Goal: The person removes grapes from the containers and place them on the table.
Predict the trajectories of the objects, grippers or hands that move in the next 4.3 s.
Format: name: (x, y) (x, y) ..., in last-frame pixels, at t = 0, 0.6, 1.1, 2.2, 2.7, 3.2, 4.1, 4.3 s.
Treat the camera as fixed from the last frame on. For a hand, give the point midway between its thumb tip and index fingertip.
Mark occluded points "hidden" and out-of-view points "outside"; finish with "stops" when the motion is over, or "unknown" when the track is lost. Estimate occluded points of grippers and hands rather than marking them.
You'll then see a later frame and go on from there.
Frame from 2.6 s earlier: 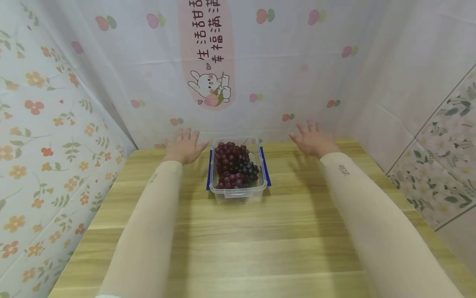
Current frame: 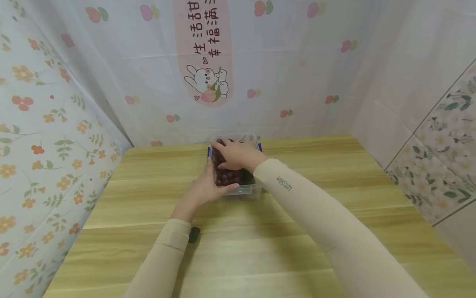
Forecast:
elongated bunch of small red grapes: (224, 155) (226, 154) (229, 155) (230, 153) (232, 148) (233, 147) (244, 147) (256, 143)
right hand: (216, 155) (227, 155) (232, 156) (237, 160) (242, 154) (243, 150) (255, 149) (267, 146)

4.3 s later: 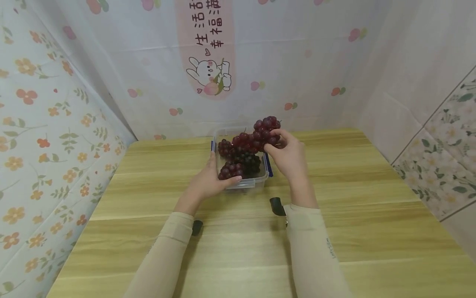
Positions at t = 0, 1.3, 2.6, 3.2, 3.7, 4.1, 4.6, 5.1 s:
elongated bunch of small red grapes: (259, 137) (300, 163) (300, 165) (295, 166) stops
right hand: (270, 140) (310, 163) (314, 162) (303, 149) (275, 143) (247, 152) (227, 164) (224, 169)

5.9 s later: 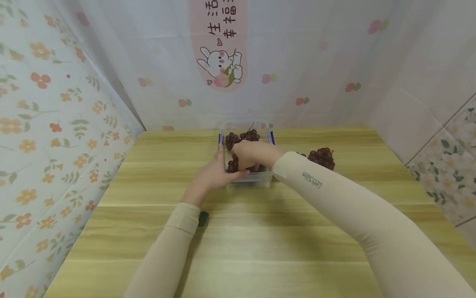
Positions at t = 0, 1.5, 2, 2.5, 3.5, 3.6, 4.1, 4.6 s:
bunch of large purple-red grapes: (236, 166) (235, 166) (234, 167) (234, 166) (237, 164) (238, 164) (239, 163) (247, 152)
right hand: (239, 167) (237, 167) (236, 169) (237, 170) (247, 169) (248, 168) (248, 161) (254, 149)

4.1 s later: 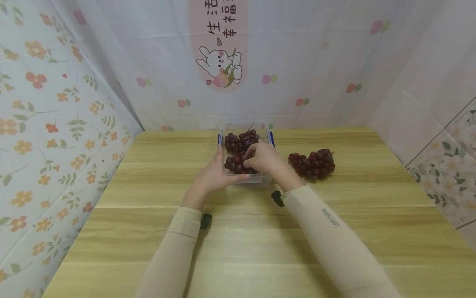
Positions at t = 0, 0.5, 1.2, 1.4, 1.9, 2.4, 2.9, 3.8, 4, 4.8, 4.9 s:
bunch of large purple-red grapes: (239, 164) (247, 153) (254, 146) (257, 144) (269, 138) (282, 135) (294, 136) (310, 136) (313, 136) (327, 138) (329, 138)
right hand: (248, 162) (254, 150) (265, 145) (268, 143) (281, 137) (293, 135) (303, 138) (320, 140) (324, 140) (338, 141) (339, 142)

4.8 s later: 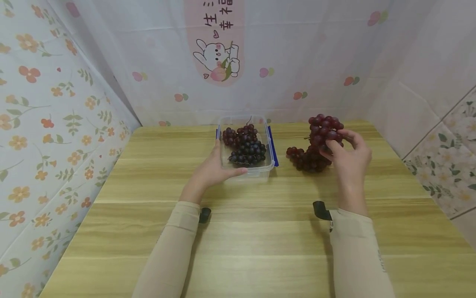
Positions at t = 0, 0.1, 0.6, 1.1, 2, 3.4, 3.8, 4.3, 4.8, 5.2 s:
bunch of large purple-red grapes: (325, 132) (326, 132) (334, 137) (349, 140) (366, 144) (359, 157) (355, 157) (352, 157) (358, 160) (358, 160)
right hand: (335, 135) (337, 136) (347, 141) (358, 142) (382, 146) (372, 162) (372, 161) (373, 156) (359, 149) (350, 147)

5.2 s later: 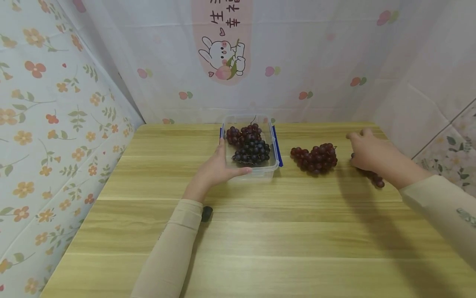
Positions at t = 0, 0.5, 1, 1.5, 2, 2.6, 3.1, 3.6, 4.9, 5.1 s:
right hand: (356, 148) (337, 147) (311, 141) (279, 137) (257, 143) (252, 157) stops

